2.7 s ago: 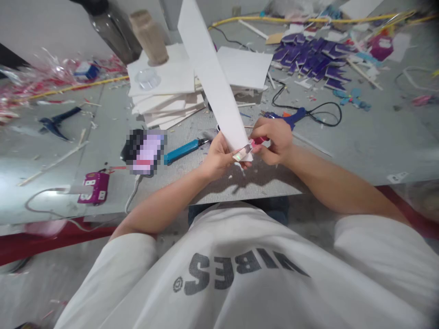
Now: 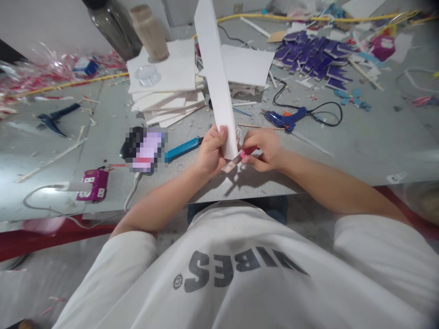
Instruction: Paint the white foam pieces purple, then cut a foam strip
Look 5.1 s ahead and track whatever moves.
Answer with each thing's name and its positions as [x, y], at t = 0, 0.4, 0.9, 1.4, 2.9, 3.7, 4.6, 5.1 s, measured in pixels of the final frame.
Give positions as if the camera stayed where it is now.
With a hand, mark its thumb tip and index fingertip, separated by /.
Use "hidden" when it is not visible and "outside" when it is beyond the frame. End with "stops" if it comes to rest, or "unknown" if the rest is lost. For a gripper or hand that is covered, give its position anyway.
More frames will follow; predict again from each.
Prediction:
long white foam strip: [216, 75] [217, 74] [220, 77] [225, 77] [240, 84] [243, 90] [247, 93] [247, 96]
pink utility knife: [246, 153] [251, 141] [246, 151] [247, 150] [256, 133] [256, 136] [257, 134] [267, 119]
left hand: [226, 114]/[226, 131] [231, 115]/[227, 134] [233, 118]/[229, 135] [235, 120]/[231, 135] [242, 129]/[237, 135] [245, 133]/[242, 137] [247, 134]/[241, 138] [246, 135]/[239, 140]
right hand: [238, 163]/[238, 154] [245, 152]/[247, 142] [239, 162]/[241, 151] [241, 160]/[242, 150] [248, 144]/[251, 135] [248, 145]/[252, 136] [248, 149]/[250, 137] [260, 130]/[261, 119]

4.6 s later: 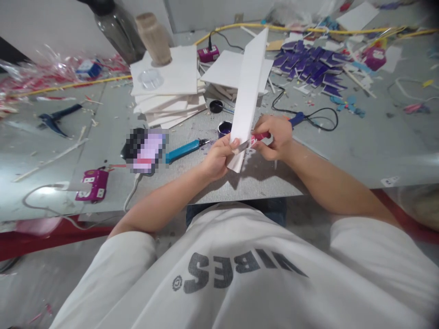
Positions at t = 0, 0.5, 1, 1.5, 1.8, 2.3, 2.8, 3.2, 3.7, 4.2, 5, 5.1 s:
long white foam strip: [248, 98] [247, 100] [236, 127] [233, 133] [234, 134] [233, 135] [238, 138] [238, 138] [240, 140] [238, 140] [230, 152] [230, 153]
pink utility knife: [257, 137] [267, 123] [260, 138] [249, 151] [249, 150] [258, 136] [257, 139] [259, 136] [261, 133] [262, 135] [250, 146] [249, 147]
left hand: [248, 137]/[241, 141] [246, 137]/[239, 142] [232, 124]/[238, 138] [238, 129]/[235, 137] [241, 132]/[237, 139] [241, 128]/[235, 137] [246, 136]/[240, 139] [245, 137]/[239, 140] [247, 142]/[241, 140] [233, 131]/[239, 146] [234, 126]/[234, 143] [236, 124]/[233, 140]
right hand: [249, 151]/[250, 140] [260, 133]/[261, 123] [252, 149]/[256, 140] [243, 160]/[245, 151] [243, 160]/[247, 151] [250, 147]/[255, 138] [253, 152]/[253, 140] [250, 147]/[255, 138] [253, 143]/[257, 134] [253, 147]/[257, 137] [244, 158]/[245, 148] [242, 158]/[244, 148]

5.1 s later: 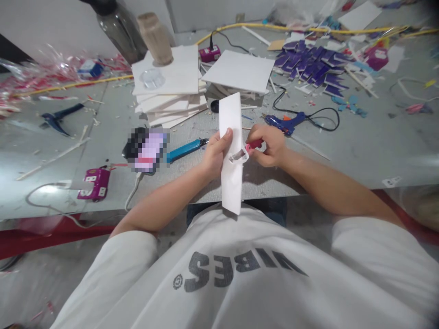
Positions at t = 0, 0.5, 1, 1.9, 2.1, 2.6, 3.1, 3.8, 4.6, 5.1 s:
long white foam strip: [231, 153] [233, 160] [233, 160] [235, 162] [237, 165] [237, 164] [238, 164] [238, 166] [236, 167] [235, 168]
pink utility knife: [250, 146] [251, 147] [253, 144] [254, 143] [256, 140] [257, 140] [263, 130] [265, 125] [267, 119] [268, 118]
left hand: [237, 124]/[234, 139] [243, 135]/[237, 134] [244, 135]/[236, 133] [247, 137]/[240, 134] [247, 141]/[243, 138] [248, 138]/[241, 135] [251, 144]/[243, 136] [249, 144]/[243, 137] unknown
right hand: [243, 158]/[245, 148] [244, 159]/[245, 149] [246, 154]/[248, 146] [246, 155]/[248, 145] [249, 151]/[251, 141] [250, 152]/[252, 142] [256, 139]/[259, 130] [261, 134]/[262, 124] [263, 125]/[262, 118] [264, 125]/[263, 119]

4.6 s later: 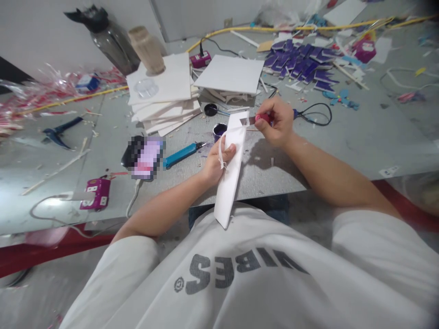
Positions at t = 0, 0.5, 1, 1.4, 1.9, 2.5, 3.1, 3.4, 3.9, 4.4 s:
long white foam strip: [231, 169] [231, 169] [230, 168] [229, 166] [230, 167] [229, 166] [231, 162] [230, 160] [228, 157] [227, 159]
pink utility knife: [259, 119] [259, 119] [267, 102] [258, 141] [312, 76] [329, 69] [263, 115] [253, 128] [240, 138] [243, 134]
right hand: [254, 126]/[254, 119] [255, 126]/[255, 119] [264, 112]/[261, 106] [240, 156]/[244, 146] [298, 75]/[305, 79] [326, 58]/[305, 69] [247, 120]/[251, 129] [235, 132]/[245, 144] [239, 143]/[237, 142] [242, 140]/[238, 137]

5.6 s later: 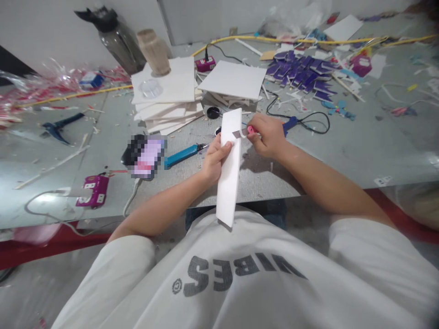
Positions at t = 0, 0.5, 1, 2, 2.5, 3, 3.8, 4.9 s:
long white foam strip: [229, 168] [229, 168] [230, 170] [230, 173] [229, 175] [234, 157] [254, 150] [216, 121]
pink utility knife: [250, 131] [258, 119] [251, 130] [256, 128] [262, 116] [263, 119] [278, 133] [237, 158]
left hand: [234, 139]/[231, 139] [235, 140]/[231, 141] [237, 141]/[237, 139] [240, 145]/[241, 142] [240, 145]/[240, 145] [234, 143]/[223, 132] [212, 132]/[234, 141] [220, 123]/[214, 129]
right hand: [249, 136]/[245, 135] [255, 126]/[255, 127] [248, 137]/[250, 135] [254, 133]/[252, 132] [260, 123]/[256, 122] [256, 127]/[254, 132] [261, 137]/[259, 137] [235, 164]/[230, 155]

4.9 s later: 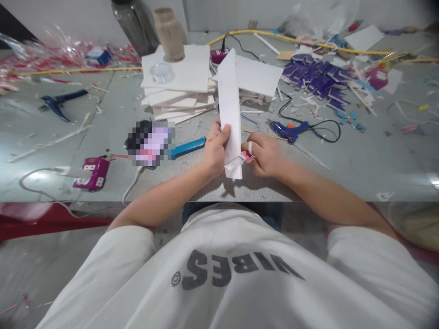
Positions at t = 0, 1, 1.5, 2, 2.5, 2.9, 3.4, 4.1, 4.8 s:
long white foam strip: [230, 115] [234, 117] [236, 119] [234, 117] [237, 118] [236, 120] [236, 122] [241, 123] [242, 124]
pink utility knife: [246, 156] [246, 160] [251, 153] [256, 143] [247, 156] [254, 147] [258, 140] [254, 145] [263, 135]
left hand: [234, 118]/[226, 123] [235, 121]/[230, 127] [238, 122]/[232, 129] [237, 122]/[230, 129] [239, 123]/[233, 128] [239, 123]/[232, 130] [239, 124]/[234, 132] [244, 128]/[235, 131] [242, 133]/[237, 130]
right hand: [245, 162]/[238, 152] [244, 167]/[239, 155] [248, 158]/[245, 148] [255, 148]/[251, 141] [246, 161]/[242, 152] [251, 153]/[249, 146] [256, 146]/[252, 139] [251, 153]/[248, 148] [262, 141]/[258, 140]

